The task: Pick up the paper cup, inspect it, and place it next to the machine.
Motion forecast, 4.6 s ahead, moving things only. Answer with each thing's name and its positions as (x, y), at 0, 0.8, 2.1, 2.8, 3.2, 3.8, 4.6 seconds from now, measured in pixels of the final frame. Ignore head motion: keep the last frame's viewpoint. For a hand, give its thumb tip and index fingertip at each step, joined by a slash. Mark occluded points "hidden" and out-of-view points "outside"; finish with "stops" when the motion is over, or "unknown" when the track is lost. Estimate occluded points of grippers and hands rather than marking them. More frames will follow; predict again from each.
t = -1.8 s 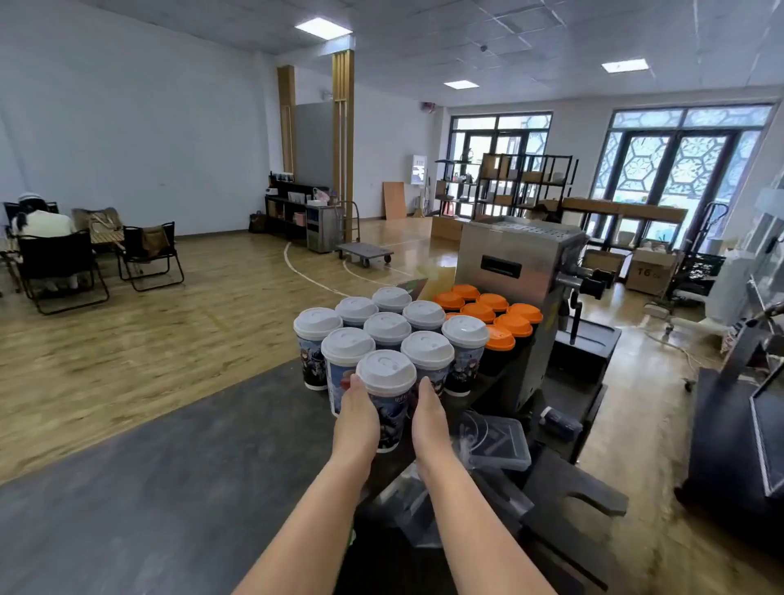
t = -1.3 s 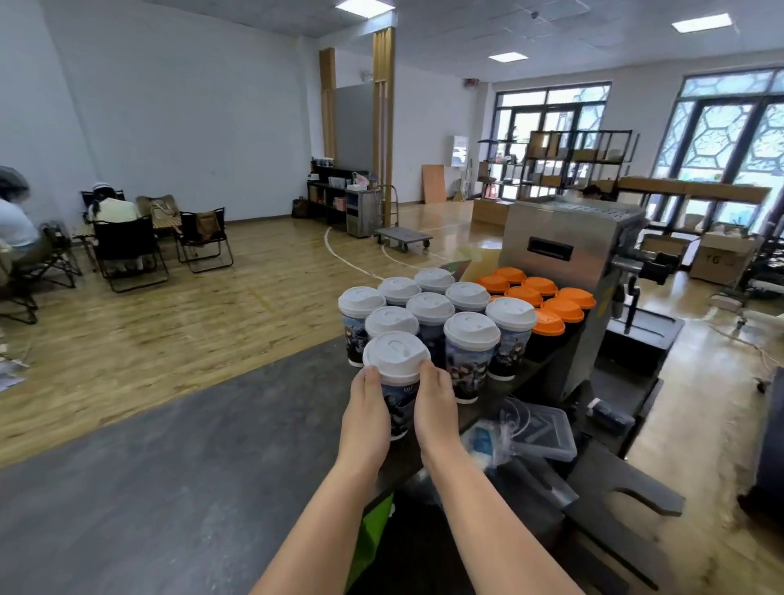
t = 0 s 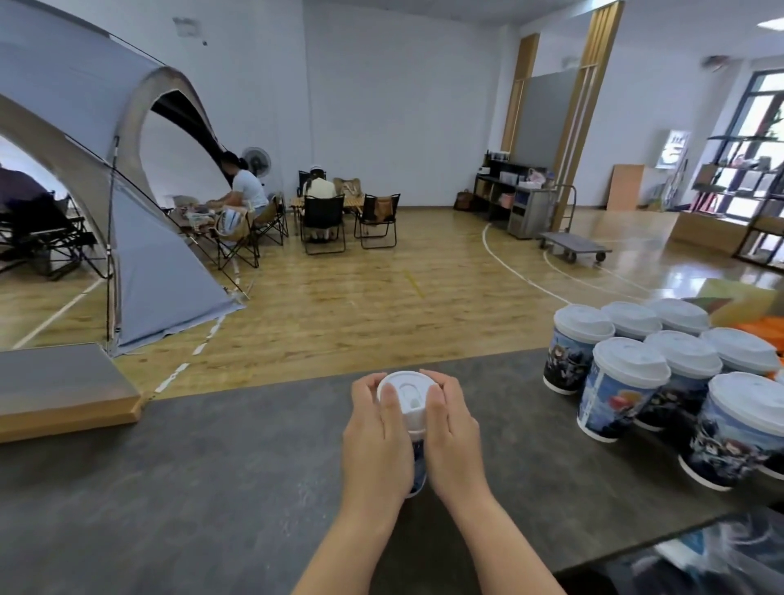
blue printed paper cup with white lid: (410, 429) (413, 430) (421, 428) (431, 429) (434, 427) (430, 425) (238, 537)
left hand: (379, 382)/(393, 377) (373, 389)/(392, 370) (380, 389)/(402, 368) (413, 404)/(400, 357) (399, 391)/(411, 369) (398, 403)/(403, 378) (183, 518)/(229, 461)
right hand: (436, 385)/(417, 379) (447, 400)/(422, 374) (448, 382)/(424, 366) (457, 387)/(440, 372) (462, 390)/(438, 371) (454, 389)/(429, 372) (273, 493)/(271, 430)

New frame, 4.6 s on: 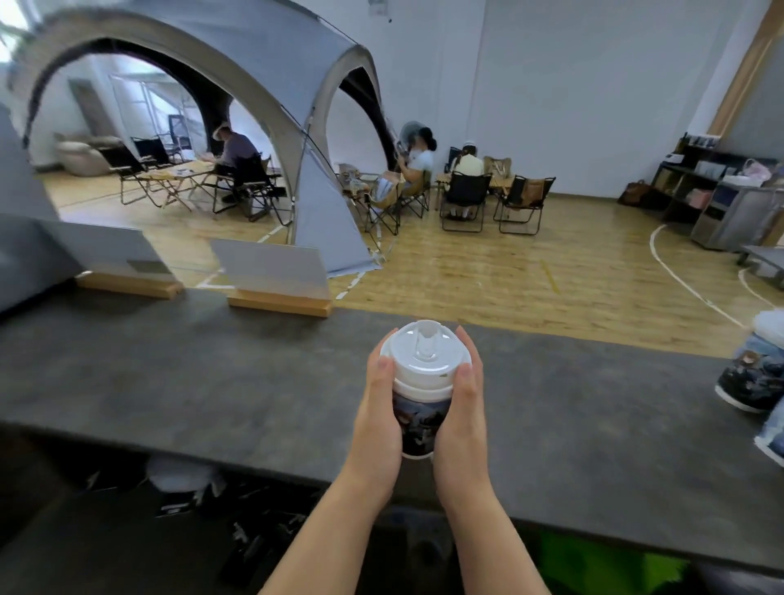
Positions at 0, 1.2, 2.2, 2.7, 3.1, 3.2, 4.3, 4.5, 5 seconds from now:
blue printed paper cup with white lid: (423, 388) (109, 333) (68, 288) (90, 283) (84, 281) (75, 278) (48, 259) stops
left hand: (395, 358)/(417, 340) (73, 300)/(83, 284) (50, 260)/(99, 276) (50, 252)/(95, 255) (61, 278)/(58, 245) (57, 284)/(55, 250) (12, 264)/(23, 248) (20, 265)/(28, 251) (34, 291)/(47, 283)
right hand: (458, 360)/(452, 326) (153, 290)/(130, 309) (86, 279)/(85, 267) (103, 277)/(102, 280) (107, 284)/(113, 260) (84, 281)/(93, 256) (53, 268)/(74, 245) (55, 269)/(72, 248) (75, 282)/(84, 268)

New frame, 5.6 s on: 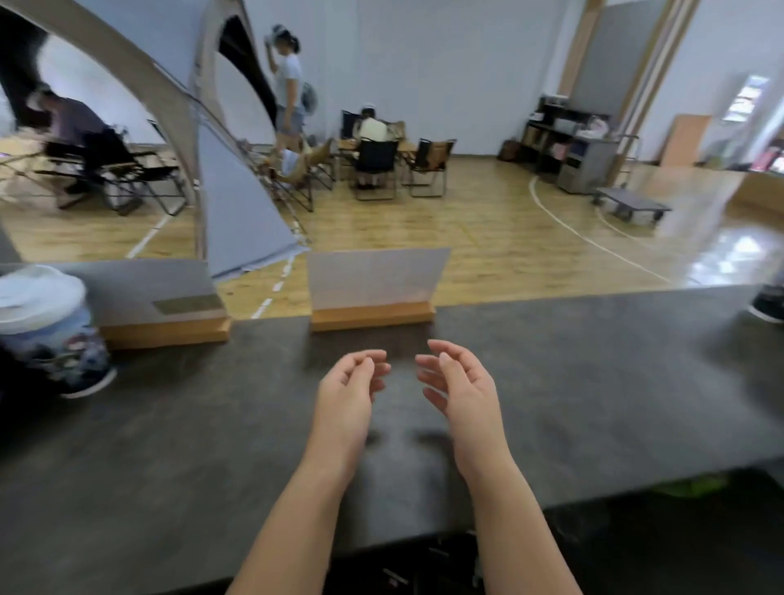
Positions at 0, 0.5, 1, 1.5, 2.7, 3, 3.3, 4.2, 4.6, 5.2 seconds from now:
blue printed paper cup with white lid: hidden outside outside outside (705, 354) (717, 352) (726, 350) (725, 362) (727, 359) (712, 358)
left hand: (366, 363)/(387, 357) (520, 419)/(560, 430) outside outside (681, 319)/(691, 306) (698, 320)/(711, 304) (725, 320)/(717, 302) (715, 305)/(728, 302) (737, 320)/(723, 299) (718, 299)/(706, 304)
right hand: (442, 357)/(425, 346) (730, 538)/(697, 506) outside outside (755, 311)/(721, 306) (767, 316)/(730, 303) outside/(734, 303) (756, 318)/(752, 313) (769, 330)/(725, 306) (755, 323)/(748, 312)

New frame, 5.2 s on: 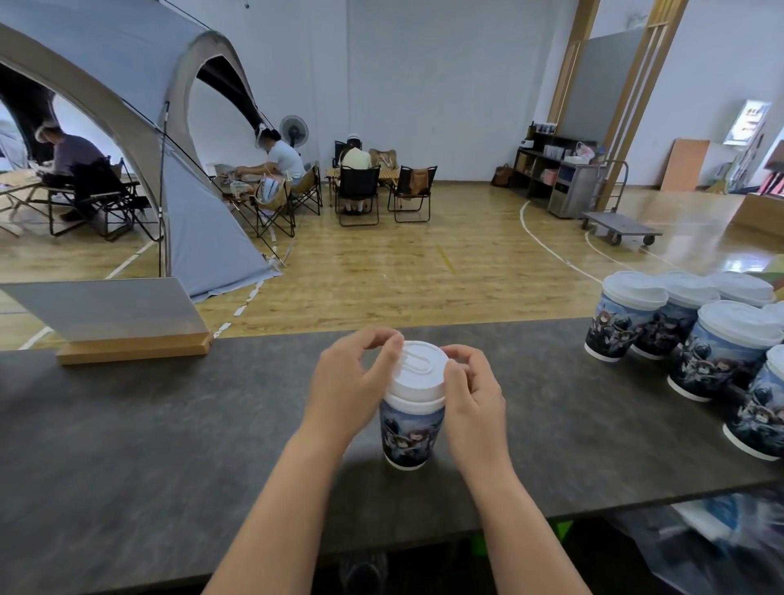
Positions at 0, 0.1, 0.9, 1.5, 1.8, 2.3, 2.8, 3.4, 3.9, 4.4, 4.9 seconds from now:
blue printed paper cup with white lid: (412, 405) (411, 403) (415, 400) (409, 400) (406, 399) (390, 384) (398, 333) (380, 333) (370, 333) (377, 335) (370, 330)
left hand: (396, 338)/(403, 343) (388, 331)/(394, 347) (388, 357)/(412, 342) (372, 357)/(391, 336) (366, 366)/(387, 345) (343, 323)/(374, 317) (392, 342)/(374, 306) (382, 343)/(357, 309) (367, 330)/(351, 316) (359, 332)/(377, 330) (348, 329)/(375, 328)
right hand: (446, 366)/(435, 354) (447, 362)/(446, 343) (440, 365)/(420, 342) (445, 363)/(417, 347) (442, 366)/(413, 349) (383, 380)/(426, 328) (419, 310)/(393, 317) (395, 322)/(404, 305) (386, 329)/(390, 312) (396, 327)/(397, 313) (393, 327)/(396, 313)

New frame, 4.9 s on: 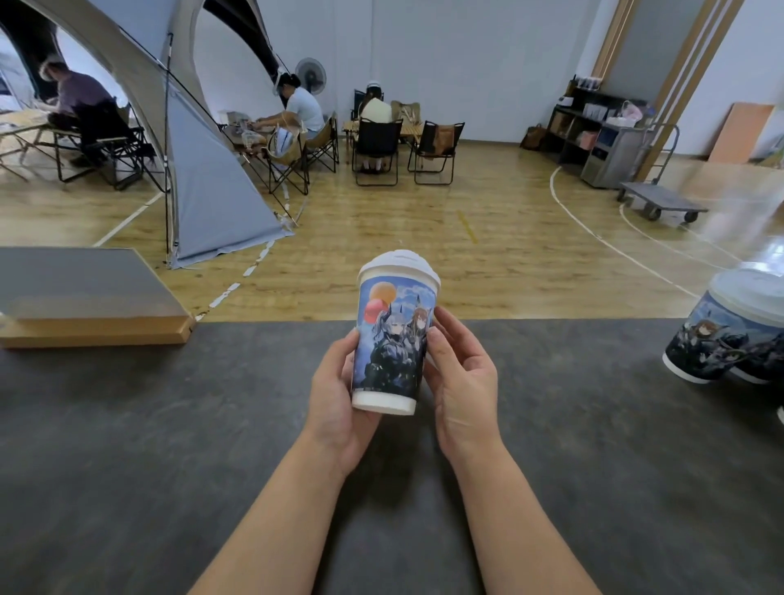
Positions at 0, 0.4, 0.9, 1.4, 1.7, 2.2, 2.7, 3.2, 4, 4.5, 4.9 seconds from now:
blue printed paper cup with white lid: (393, 332) (404, 342) (415, 344) (425, 351) (420, 358) (70, 385) outside outside outside outside hidden
left hand: (364, 333)/(400, 330) (402, 354)/(383, 312) (432, 375)/(387, 318) (398, 345)/(404, 311) (406, 345)/(401, 318) outside/(33, 324) outside outside outside outside (34, 496)/(78, 513)
right hand: (425, 332)/(429, 311) (433, 326)/(410, 347) (454, 322)/(419, 314) (467, 323)/(430, 309) (464, 324)/(422, 311) (143, 312)/(96, 318) outside outside outside outside (183, 572)/(163, 521)

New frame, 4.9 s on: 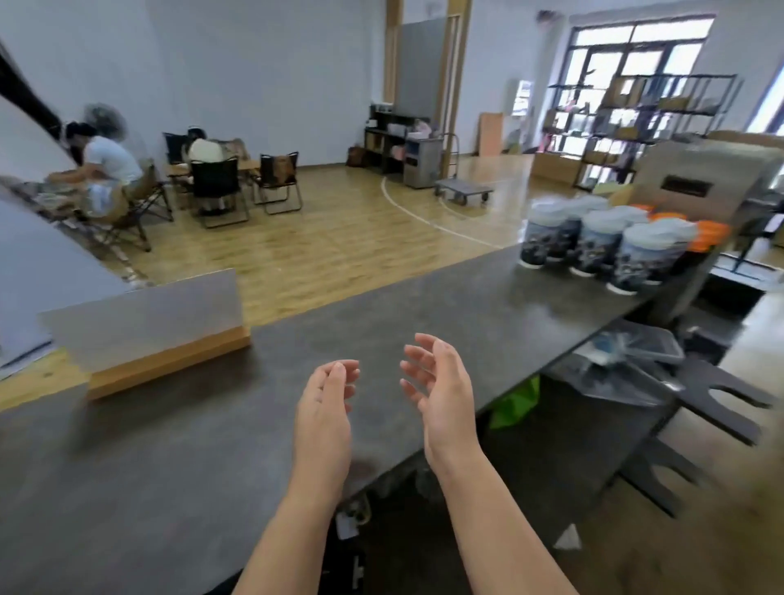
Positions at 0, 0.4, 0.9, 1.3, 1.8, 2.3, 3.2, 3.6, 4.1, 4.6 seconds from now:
blue printed paper cup with white lid: (540, 237) (540, 237) (540, 237) (536, 240) (533, 265) (523, 305) (525, 304) (522, 306) (531, 306) (529, 307)
left hand: (335, 368)/(362, 364) (531, 306)/(554, 309) (553, 249)/(563, 258) (537, 212)/(530, 217) (542, 228)/(552, 232) (539, 271)/(534, 255) (546, 268)/(541, 258) (527, 270)/(527, 263) (555, 260)/(555, 259) (548, 262)/(543, 261)
right hand: (434, 346)/(411, 340) (671, 312)/(647, 306) (631, 258)/(615, 255) (574, 214)/(561, 223) (579, 227)/(570, 233) (574, 260)/(550, 252) (578, 260)/(549, 254) (576, 265)/(559, 261) (567, 260)/(555, 259) (568, 257)/(547, 260)

